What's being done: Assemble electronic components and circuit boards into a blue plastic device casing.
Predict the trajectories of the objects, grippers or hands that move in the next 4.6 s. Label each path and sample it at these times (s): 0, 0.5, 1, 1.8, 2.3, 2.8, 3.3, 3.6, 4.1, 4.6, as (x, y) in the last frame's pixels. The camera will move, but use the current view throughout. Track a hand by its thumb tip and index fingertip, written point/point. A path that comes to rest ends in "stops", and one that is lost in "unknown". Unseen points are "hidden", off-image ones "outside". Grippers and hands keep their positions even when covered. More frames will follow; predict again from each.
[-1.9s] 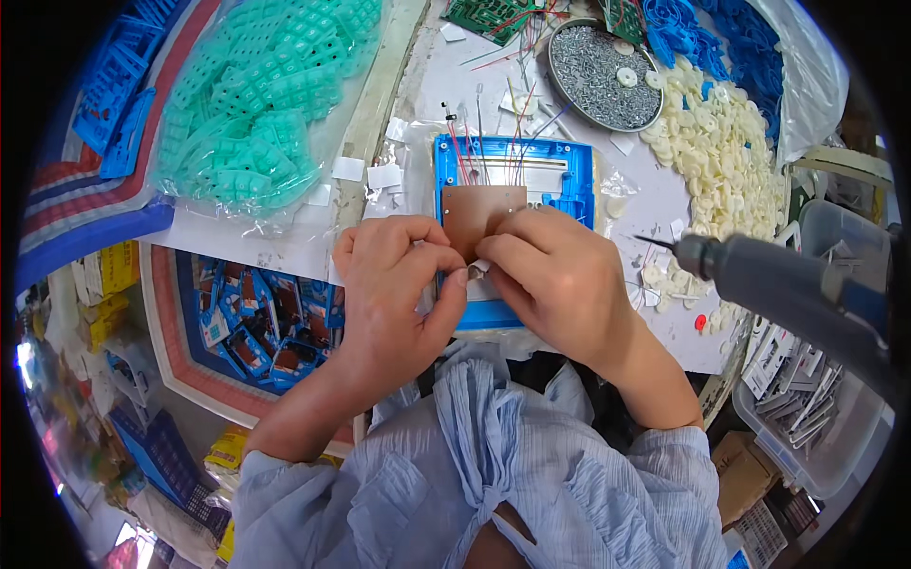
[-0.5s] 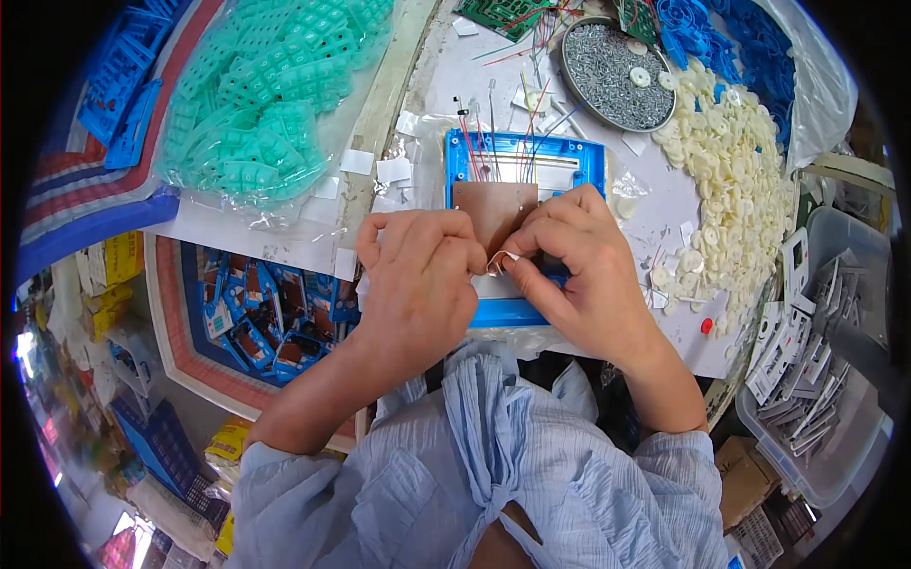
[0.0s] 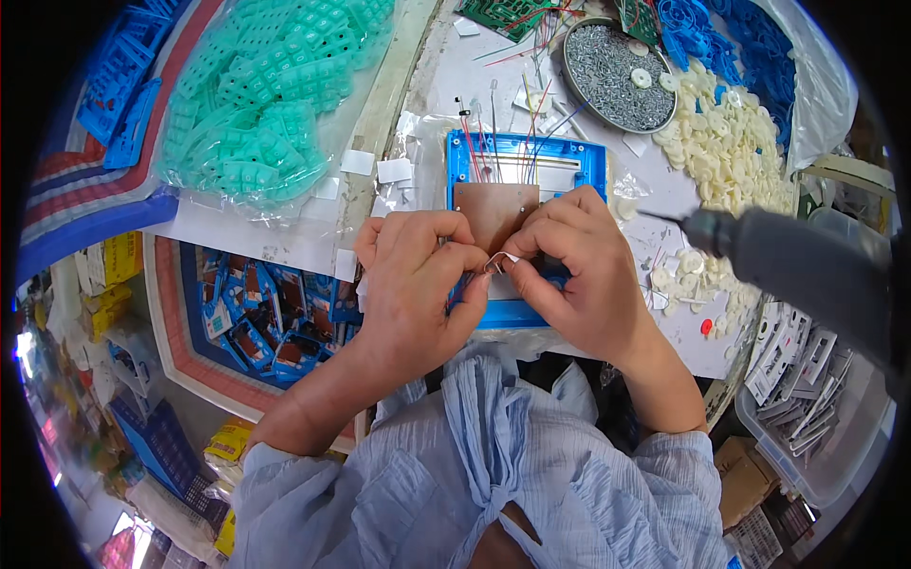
left hand: (473, 280)/(473, 267) (476, 284)/(481, 274) (477, 281)/(488, 269) (480, 283)/(490, 280) (468, 298)/(491, 280) (463, 299)/(486, 279) (346, 304)/(358, 280) (353, 313)/(366, 294) (428, 340)/(417, 333) (466, 259)/(472, 269)
right hand: (519, 268)/(523, 255) (513, 287)/(508, 260) (513, 288)/(516, 267) (516, 302)/(512, 299) (515, 301)/(512, 290) (522, 306)/(516, 282) (533, 321)/(514, 288) (527, 324)/(500, 286) (510, 327)/(472, 288) (503, 329)/(475, 275)

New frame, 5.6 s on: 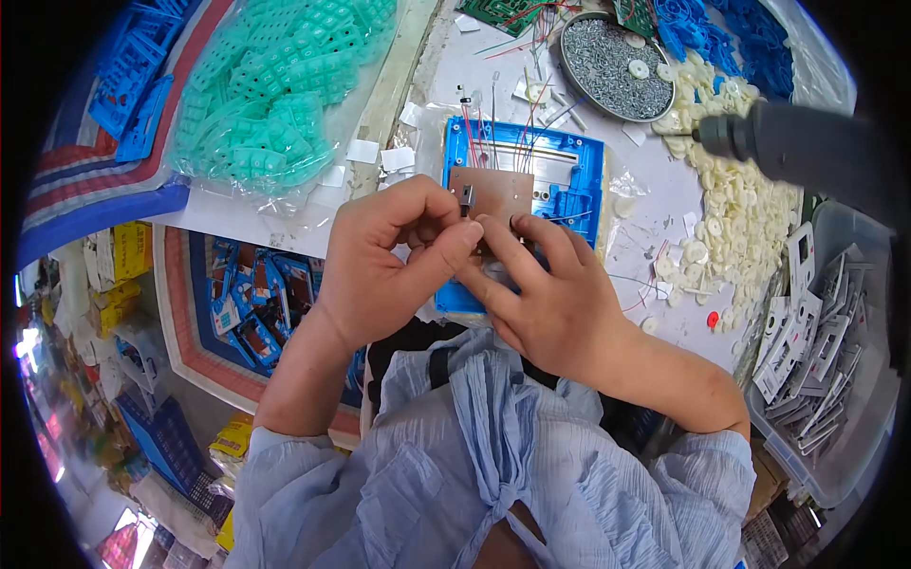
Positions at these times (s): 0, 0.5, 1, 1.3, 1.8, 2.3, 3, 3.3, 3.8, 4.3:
blue plastic device casing: (520, 220) (519, 224) (519, 224) (514, 223) (515, 219) (512, 221) (520, 229) (520, 229) (511, 244) (510, 246)
brown circuit board with wires: (490, 212) (490, 207) (486, 213) (485, 213) (484, 212) (482, 216) (489, 224) (489, 221) (477, 243) (481, 244)
left hand: (470, 229)/(452, 236) (498, 276)/(495, 275) (456, 305)/(468, 289) (446, 314)/(464, 282) (503, 348)/(536, 326) (508, 346)/(527, 329) (465, 136)/(453, 107) (466, 114)/(454, 103) (503, 155)/(496, 142) (458, 151)/(453, 135)
right hand: (500, 315)/(470, 260) (550, 276)/(545, 248) (562, 326)/(568, 309) (560, 331)/(564, 318) (558, 329)/(561, 318) (564, 327)/(565, 321) (514, 153)/(527, 145) (510, 237)/(505, 221) (534, 281)/(506, 237) (557, 187)/(566, 183)

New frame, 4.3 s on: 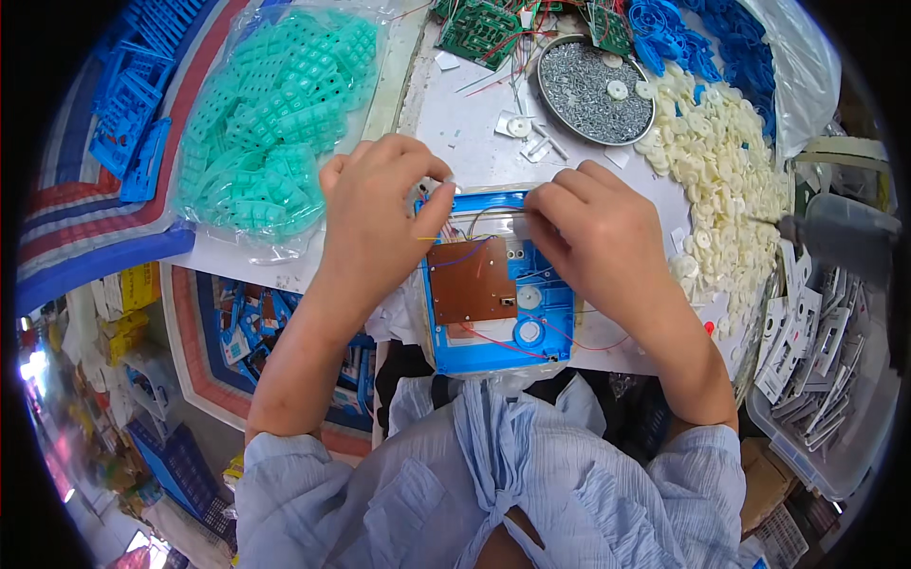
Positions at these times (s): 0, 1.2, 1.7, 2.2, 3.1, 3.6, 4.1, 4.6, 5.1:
brown circuit board with wires: (471, 280) (485, 308) (479, 300) (473, 293) (477, 284) (479, 295) (478, 296) (480, 307) (472, 281)
left hand: (446, 192)/(439, 177) (517, 258)/(513, 243) (496, 291)/(517, 265) (502, 233)/(510, 212) (504, 226)/(505, 213) (514, 237)/(514, 222) (508, 239)/(512, 225) (498, 251)/(500, 237) (428, 180)/(405, 174)
right hand: (541, 220)/(548, 216) (545, 310)/(544, 292) (548, 302)/(537, 285) (559, 285)/(536, 253) (536, 254)/(535, 249) (547, 290)/(536, 269) (545, 292)/(527, 261) (539, 292)/(525, 261) (545, 298)/(526, 261)

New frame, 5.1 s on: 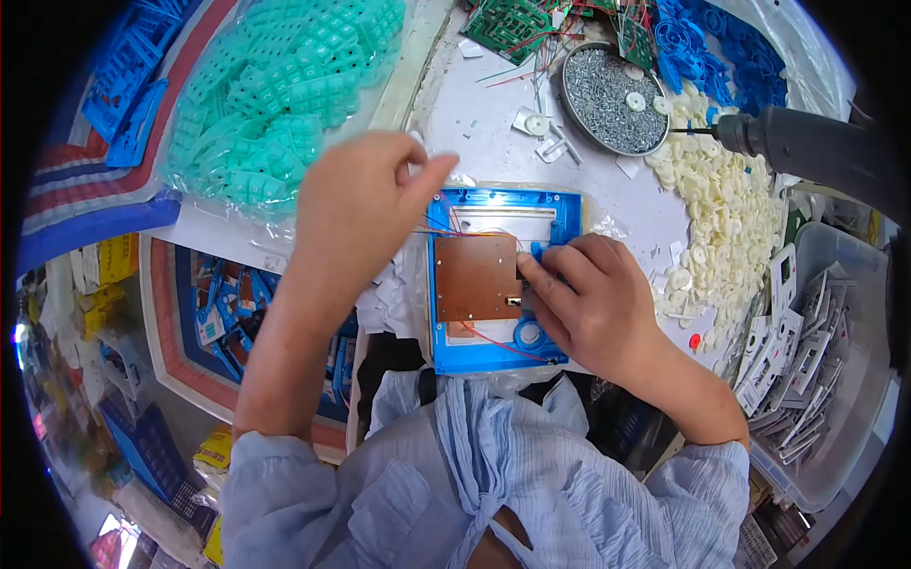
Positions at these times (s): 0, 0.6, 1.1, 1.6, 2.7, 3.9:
brown circuit board with wires: (475, 277) (485, 280) (484, 281) (493, 281) (489, 283) (501, 268)
left hand: (443, 169)/(418, 160) (492, 229)/(490, 213) (490, 243)/(492, 230) (487, 252)/(497, 240) (485, 255)/(495, 242) (497, 234)/(507, 225)
right hand: (548, 300)/(533, 261) (540, 287)/(543, 257) (528, 263)/(525, 220) (611, 238)/(600, 172) (601, 178)/(575, 124) outside

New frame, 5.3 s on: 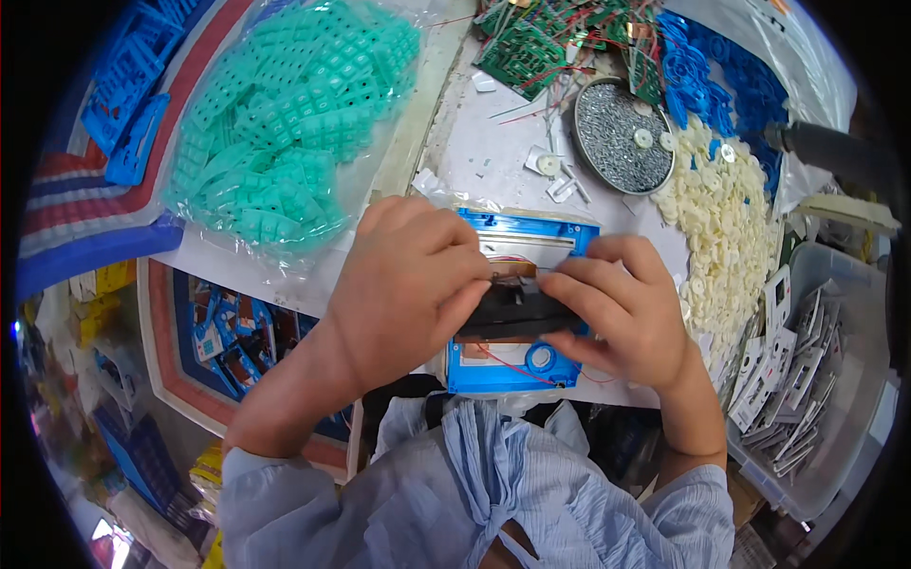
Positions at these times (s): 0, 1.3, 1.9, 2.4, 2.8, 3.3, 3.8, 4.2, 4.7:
brown circuit board with wires: (494, 284) hidden hidden hidden hidden hidden (470, 332) stops
black plastic compartment: (518, 309) (556, 317) (555, 312) (558, 317) (553, 313) (556, 323) (521, 313) (519, 312) (528, 319)
left hand: (470, 284)/(473, 274) (499, 321)/(492, 305) (491, 309)/(479, 294) (492, 312)/(485, 293) (495, 300)/(489, 287) (494, 328)/(485, 303) (485, 295)/(481, 284) (500, 270)/(484, 270) (516, 265)/(499, 265)
right hand: (558, 334)/(548, 275) (555, 343)/(553, 280) (555, 335)/(554, 275) (557, 337)/(554, 274) (556, 337)/(556, 273) (549, 345)/(534, 287) (543, 340)/(526, 287) (542, 339)/(525, 287) (553, 341)/(534, 285)

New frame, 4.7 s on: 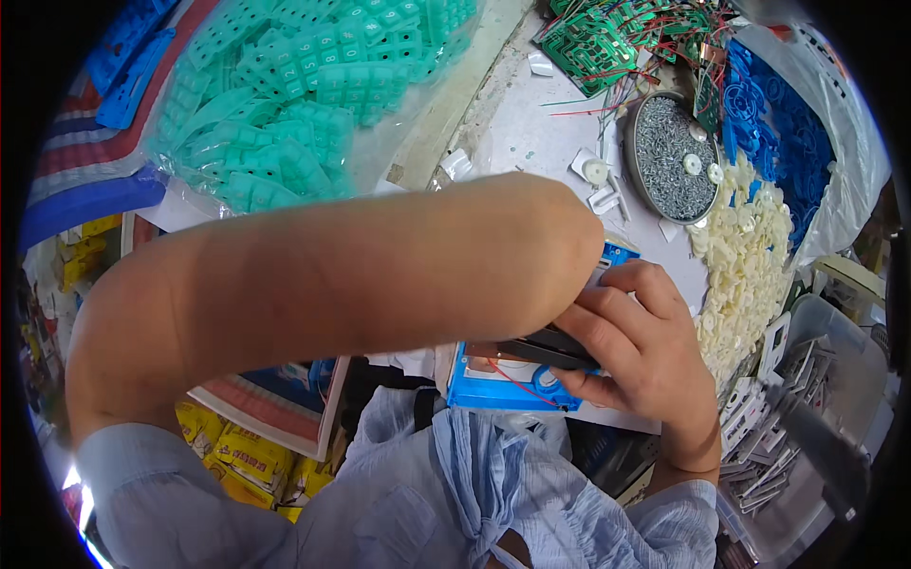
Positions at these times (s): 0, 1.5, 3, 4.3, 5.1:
black plastic compartment: (548, 341) (552, 319) (537, 327) (558, 283) (564, 261)
gray electric screwdriver: (821, 444) (750, 499) (700, 443) (866, 381) (866, 381)
left hand: (546, 281)/(526, 276) (540, 366)/(562, 362) (495, 361)/(516, 310) (522, 304)/(516, 220) (505, 311)/(537, 256)
right hand: (568, 367)/(564, 308) outside/(748, 551) outside/(663, 492) (585, 329)/(587, 272) (592, 296)/(597, 258)

